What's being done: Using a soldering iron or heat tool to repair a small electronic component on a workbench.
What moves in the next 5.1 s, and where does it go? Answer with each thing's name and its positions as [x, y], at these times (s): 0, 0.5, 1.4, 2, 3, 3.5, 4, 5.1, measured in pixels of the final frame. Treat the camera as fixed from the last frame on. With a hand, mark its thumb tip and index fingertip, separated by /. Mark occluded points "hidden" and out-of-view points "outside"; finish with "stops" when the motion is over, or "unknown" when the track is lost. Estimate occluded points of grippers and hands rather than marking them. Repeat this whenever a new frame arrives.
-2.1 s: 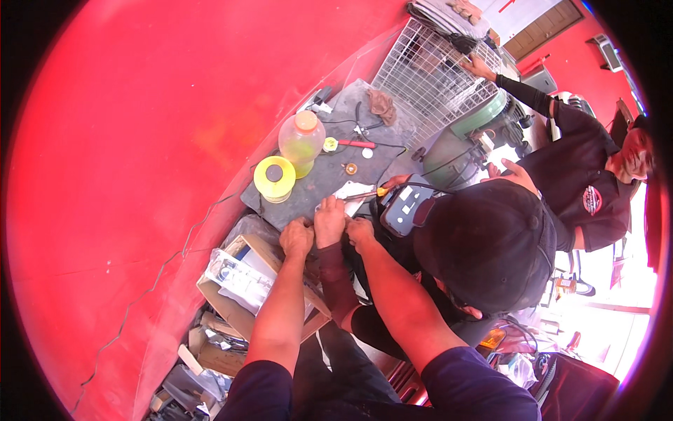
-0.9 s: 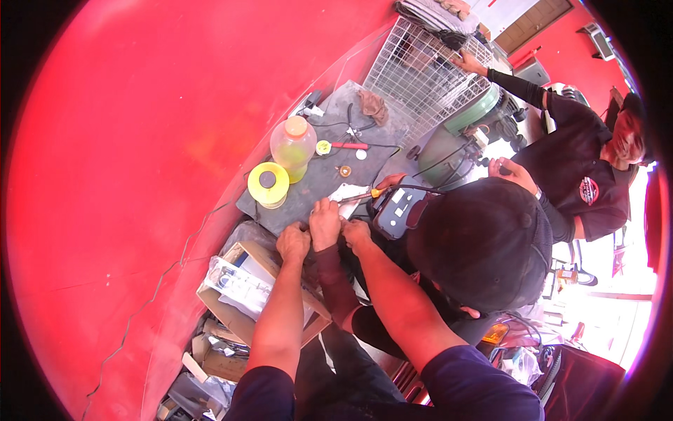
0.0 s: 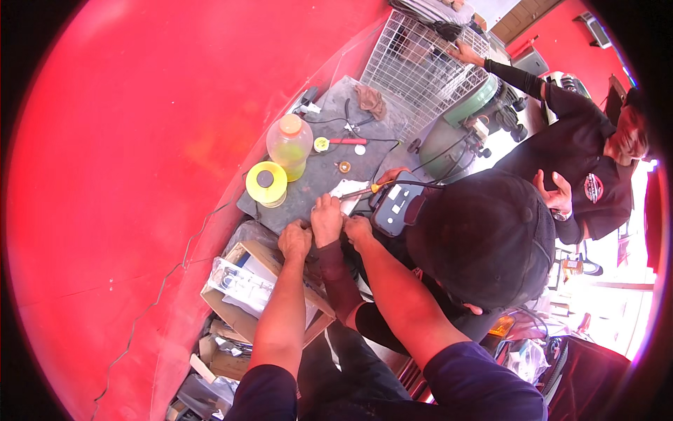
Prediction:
thin black wire: [310, 224] [313, 222] [309, 224] [294, 223] [290, 224] [302, 223] [299, 222] [296, 222]
right hand: [343, 212]/[345, 225] [344, 213]/[346, 224] [341, 214]/[344, 224] [331, 208]/[337, 213] [329, 207]/[334, 215] [335, 214]/[334, 221] [335, 219]/[338, 218] [332, 215]/[341, 212]

